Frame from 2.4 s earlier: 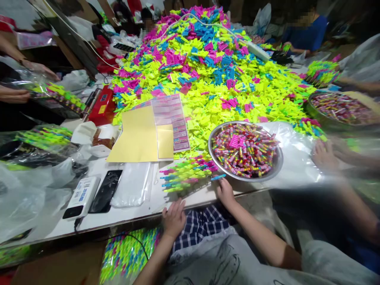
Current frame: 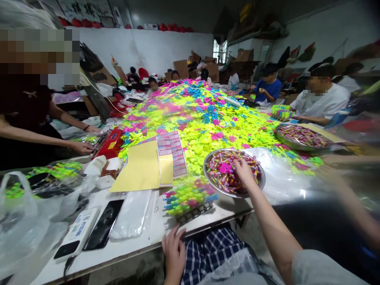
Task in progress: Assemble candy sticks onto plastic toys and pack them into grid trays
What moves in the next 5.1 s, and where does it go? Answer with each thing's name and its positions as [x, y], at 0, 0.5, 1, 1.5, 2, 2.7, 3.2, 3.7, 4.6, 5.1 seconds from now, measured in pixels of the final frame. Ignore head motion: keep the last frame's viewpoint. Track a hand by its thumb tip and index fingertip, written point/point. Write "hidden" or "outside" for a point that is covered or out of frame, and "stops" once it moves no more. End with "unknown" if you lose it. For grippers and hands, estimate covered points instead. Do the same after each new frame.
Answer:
pink plastic toy: [226, 168] [193, 210] [183, 211] [181, 211] [183, 212] [184, 217] [184, 217] [182, 220] stops
wrapped candy stick: hidden hidden [196, 207] [199, 218] [196, 223] [195, 223] [193, 226] [193, 231] [198, 225] [197, 229]
left hand: [178, 242]/[184, 231] [208, 234]/[215, 215] [188, 213]/[180, 200] [181, 211]/[176, 200] [181, 211]/[176, 199] [182, 210]/[181, 202] [182, 216]/[179, 207] [182, 221]/[176, 213] [187, 222]/[180, 212] [186, 221]/[181, 213]
right hand: [233, 161]/[233, 164] [204, 217]/[202, 213] [199, 216]/[194, 211] [198, 222]/[206, 218] [197, 227]/[192, 223] [196, 229]/[190, 222] [195, 233]/[188, 225] [193, 237]/[187, 231] [198, 235]/[191, 211] [195, 236]/[189, 232]

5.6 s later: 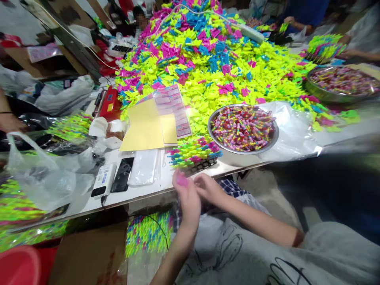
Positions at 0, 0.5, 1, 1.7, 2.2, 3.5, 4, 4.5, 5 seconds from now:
pink plastic toy: [182, 180] [216, 163] [210, 164] hidden hidden hidden hidden hidden hidden
neon yellow plastic toy: hidden hidden hidden hidden hidden hidden hidden [190, 100] [168, 167]
left hand: [189, 178]/[177, 170] [193, 184]/[187, 176] [192, 187]/[191, 179] [191, 187]/[190, 179] [190, 188]/[189, 179] [207, 176]/[210, 164] [174, 193]/[173, 184] [163, 196]/[160, 188] [171, 167]/[171, 163]
right hand: [194, 187]/[194, 183] [212, 165]/[211, 165] [210, 165]/[210, 166] [212, 165]/[209, 166] [216, 163]/[214, 160] [221, 131]/[220, 132] [195, 113]/[195, 106] [184, 102]/[189, 108] [195, 173]/[192, 169]

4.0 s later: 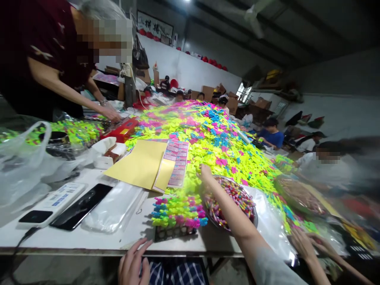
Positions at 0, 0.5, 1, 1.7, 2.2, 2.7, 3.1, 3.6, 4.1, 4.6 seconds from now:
black grid tray of candy toys: [178, 219] [178, 219] [178, 219] [178, 219] [178, 219] [178, 219] [178, 219] [183, 224] stops
neon yellow plastic toy: hidden [200, 163] [165, 219] [185, 229] [184, 238] [176, 242] [174, 247] [194, 236] hidden hidden
wrapped candy stick: hidden hidden hidden [199, 230] [199, 238] [189, 244] [188, 254] hidden hidden hidden
left hand: [144, 260]/[151, 244] [137, 258]/[141, 243] [170, 220]/[168, 214] [194, 232]/[188, 227] [193, 239]/[187, 238] [183, 246]/[180, 244] [156, 241]/[170, 248] [163, 269]/[169, 250] [160, 281]/[167, 259] [158, 281]/[166, 260]
right hand: [199, 172]/[200, 167] [195, 162]/[197, 167] [187, 238]/[185, 231] [201, 231]/[192, 233] [201, 240]/[193, 238] [191, 247]/[181, 248] [186, 258]/[185, 254] [195, 245]/[194, 241] [192, 239]/[191, 238] [191, 240]/[189, 239]

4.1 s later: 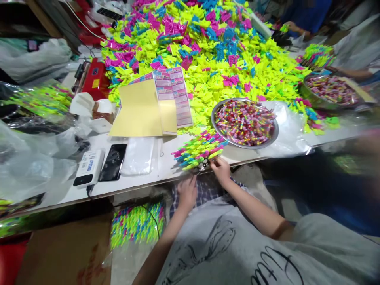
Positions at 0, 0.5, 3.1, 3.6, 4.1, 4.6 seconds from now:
black grid tray of candy toys: [201, 154] [200, 153] [200, 143] stops
pink plastic toy: hidden hidden hidden [251, 114] [212, 166] [198, 159]
wrapped candy stick: hidden hidden hidden hidden [226, 159] [209, 171]
left hand: [194, 188]/[195, 177] [193, 188]/[194, 177] [172, 167]/[175, 168] [173, 171]/[178, 170] [209, 162]/[211, 166] [198, 159]/[196, 158]

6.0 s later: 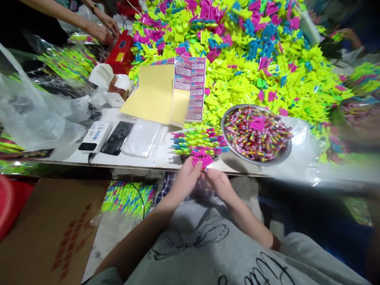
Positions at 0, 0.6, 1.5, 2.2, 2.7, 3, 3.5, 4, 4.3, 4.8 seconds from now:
pink plastic toy: [202, 159] [202, 157] [195, 155] [204, 158] [204, 161] [205, 167] [200, 169] [199, 176] [197, 178] [188, 177]
wrapped candy stick: [205, 170] [207, 171] [209, 169] [212, 169] [212, 173] [215, 181] [211, 185] [210, 191] [211, 193] [206, 193]
left hand: [203, 161]/[203, 164] [202, 160]/[204, 159] [199, 162]/[200, 160] [207, 165]/[206, 161] [207, 169]/[205, 160] [210, 177]/[209, 168] [209, 177]/[205, 172] [208, 185]/[204, 178] [203, 187]/[201, 184] [195, 186]/[193, 194]
right hand: [207, 171]/[202, 180] [203, 176]/[202, 178] [208, 173]/[205, 169] [210, 174]/[205, 169] [209, 179]/[205, 175] [210, 186]/[205, 181] [209, 191]/[204, 183] [209, 199]/[204, 193] [209, 200]/[202, 196] [202, 202]/[201, 192]

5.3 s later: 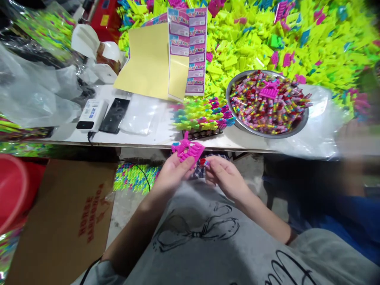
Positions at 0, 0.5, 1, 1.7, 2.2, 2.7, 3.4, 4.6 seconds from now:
black grid tray of candy toys: [202, 119] [202, 119] [202, 119] [202, 119] [202, 119] [202, 119] [198, 127] [193, 128]
pink plastic toy: [189, 150] [203, 162] [204, 166] [195, 171] [193, 171] [199, 151] [206, 136] hidden
wrapped candy stick: [205, 163] [210, 174] [216, 177] [211, 177] [210, 178] [213, 155] hidden hidden
left hand: [195, 156]/[196, 152] [208, 167]/[210, 165] [210, 171]/[211, 166] [202, 168]/[205, 175] [198, 169]/[197, 180] [181, 152]/[189, 149] [184, 156]/[190, 147] [180, 153]/[187, 147]
right hand: [210, 163]/[202, 167] [211, 177]/[204, 181] [212, 181]/[211, 187] [209, 181]/[205, 187] [206, 181]/[206, 187] [207, 157]/[207, 155] [206, 142]/[203, 139] [207, 141]/[202, 141]

